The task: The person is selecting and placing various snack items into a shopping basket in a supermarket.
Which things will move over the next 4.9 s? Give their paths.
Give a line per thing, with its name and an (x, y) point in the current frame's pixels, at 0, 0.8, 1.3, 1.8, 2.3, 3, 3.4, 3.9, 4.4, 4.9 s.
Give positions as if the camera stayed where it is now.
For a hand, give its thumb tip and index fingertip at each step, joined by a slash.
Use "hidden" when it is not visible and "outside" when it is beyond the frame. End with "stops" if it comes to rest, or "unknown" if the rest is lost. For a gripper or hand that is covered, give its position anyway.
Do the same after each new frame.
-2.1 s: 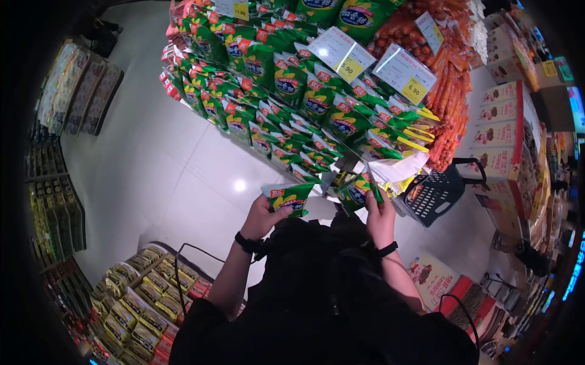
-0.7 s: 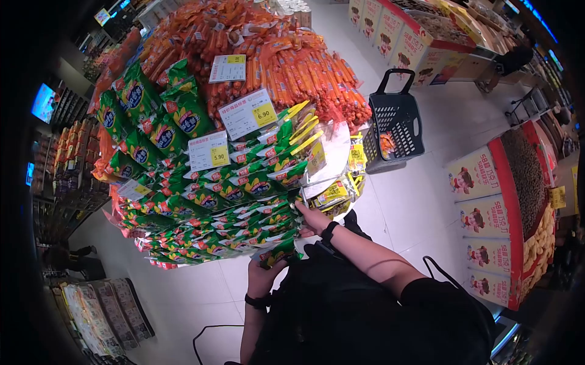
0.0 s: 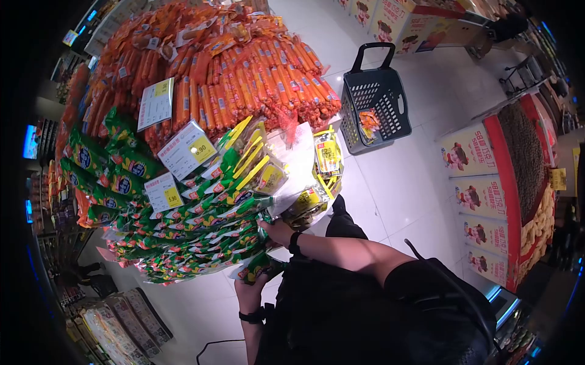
green corn sausage pack: (259, 268) (248, 253) (262, 261) (264, 268) (262, 251) (274, 231) (271, 237) stops
left hand: (264, 275)/(256, 263) (259, 262)/(250, 250) (259, 276)/(256, 260) (266, 283)/(253, 261) (272, 275)/(269, 260) (273, 265)/(271, 253) (275, 270)/(276, 260) (273, 271)/(274, 262) (296, 267)/(295, 260) (371, 220)/(369, 218)
right hand: (258, 222)/(264, 227) (259, 221)/(261, 226) (287, 240)/(282, 234) (276, 262)/(288, 262) (267, 253)/(270, 245) (276, 235)/(285, 219) (270, 248)/(279, 239) (281, 248)/(284, 242) (330, 254)/(330, 246) (436, 202)/(431, 197)

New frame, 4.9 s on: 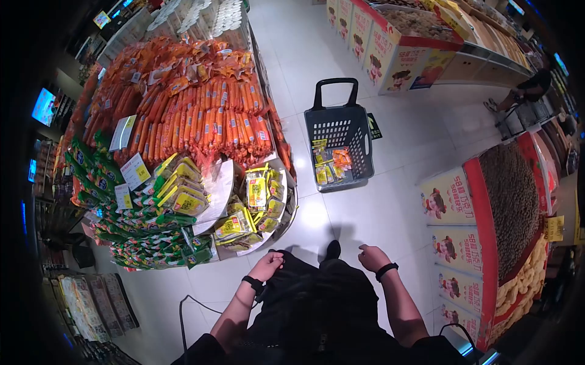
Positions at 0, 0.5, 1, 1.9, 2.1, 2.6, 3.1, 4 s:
left hand: (280, 259)/(283, 257) (323, 199)/(325, 198) (333, 176)/(327, 179) (359, 194)/(339, 200) (359, 195)/(339, 200) (353, 195)/(335, 201) (352, 191)/(332, 196) (359, 114)/(346, 120)
right hand: (361, 255)/(360, 248) (375, 198)/(373, 196) (359, 162)/(359, 163) (335, 175)/(340, 171) (335, 175)/(336, 175) (321, 176)/(326, 176) (318, 167)/(321, 164) (355, 109)/(343, 111)

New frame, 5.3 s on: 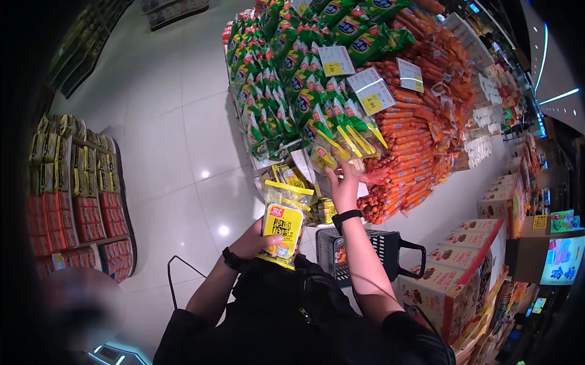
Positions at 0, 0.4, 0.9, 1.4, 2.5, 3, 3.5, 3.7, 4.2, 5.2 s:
yellow sausage pack: (292, 212) (284, 193) (296, 195) (330, 218) (370, 168) (372, 167) (371, 166) (372, 168) (377, 166) (377, 166)
yellow sausage pack: (282, 228) (278, 202) (288, 188) (315, 210) (322, 198) (350, 201) (354, 198) (353, 197) (354, 201) (362, 174)
left hand: (282, 239)/(293, 221) (277, 211)/(287, 197) (288, 199)/(291, 185) (313, 216)/(318, 202) (321, 205)/(326, 191) (345, 206)/(347, 192) (351, 202)/(350, 191) (351, 202)/(352, 189) (349, 204)/(352, 193) (352, 195)/(353, 181)
right hand: (330, 170)/(338, 163) (322, 169)/(331, 174) (327, 190)/(331, 188) (335, 214)/(331, 206) (371, 180)/(384, 180) (380, 178)/(388, 178) (379, 171)/(381, 176) (382, 172)/(383, 179) (352, 216)/(357, 203) (365, 179)/(366, 182)

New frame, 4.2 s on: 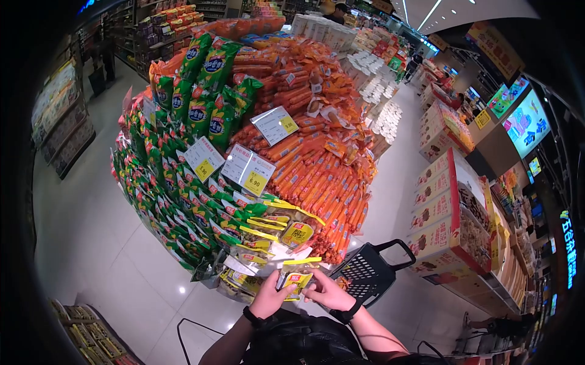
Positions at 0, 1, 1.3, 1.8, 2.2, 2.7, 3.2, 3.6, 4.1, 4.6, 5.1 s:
yellow sausage pack: (297, 278) (291, 243) (290, 242) (295, 235) stops
yellow sausage pack: hidden hidden hidden hidden hidden hidden hidden hidden hidden (366, 284) (333, 306)
yellow sausage pack: hidden hidden hidden hidden hidden hidden hidden hidden hidden (361, 281) (339, 310)
left hand: (294, 285)/(291, 273) (295, 268)/(289, 252) (294, 268)/(282, 251) (292, 270)/(279, 254) (315, 296)/(312, 289) (297, 350)/(290, 350) (287, 361)/(283, 362) (285, 361)/(283, 361) (286, 351)/(285, 351) (327, 314)/(321, 312) (324, 303)/(326, 284)
right hand: (304, 292)/(301, 278) (297, 246)/(300, 246) (295, 244)/(298, 248) (335, 283)/(333, 280) (362, 297)/(360, 296) (339, 284)/(338, 285) (325, 281)/(327, 280) (343, 272)/(346, 267) (342, 270)/(343, 268) (371, 289)/(369, 286) (351, 300)/(344, 300)

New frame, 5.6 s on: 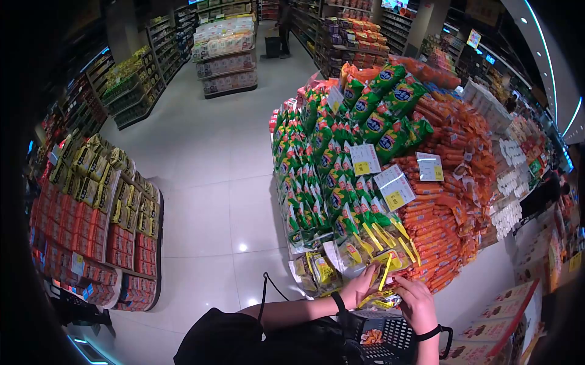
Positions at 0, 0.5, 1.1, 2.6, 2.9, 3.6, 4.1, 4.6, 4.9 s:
yellow sausage pack: (375, 284) (389, 267) (382, 265) stops
yellow sausage pack: (388, 297) (390, 329) (391, 326) (377, 284) (370, 271) stops
left hand: (377, 286)/(378, 261) (385, 283)/(376, 261) (384, 271)/(364, 266) (346, 321)/(363, 308) (343, 321)/(357, 310) (347, 315)/(357, 304) (342, 313)/(352, 304) (347, 306)/(353, 286) (363, 300)/(361, 276)
right hand: (403, 301)/(399, 291) (403, 335)/(405, 327) (392, 336)/(401, 328) (380, 286)/(388, 278) (371, 273)/(382, 269) (361, 281)/(362, 288) (361, 282)/(364, 290) (364, 285)/(366, 290) (365, 280)/(366, 286)

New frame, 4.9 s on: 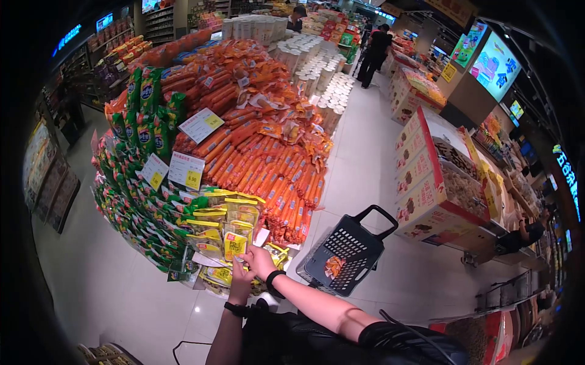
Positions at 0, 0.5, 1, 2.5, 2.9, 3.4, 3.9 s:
left hand: (255, 270)/(237, 254) (237, 260)/(236, 249) (240, 262)/(234, 250) (245, 268)/(236, 252) (242, 262)/(230, 250) (238, 261)/(230, 249) (204, 246)/(205, 238)
right hand: (241, 255)/(248, 257) (246, 255)/(248, 253) (247, 247)/(255, 240) (240, 255)/(243, 252) (240, 254)/(248, 247) stops

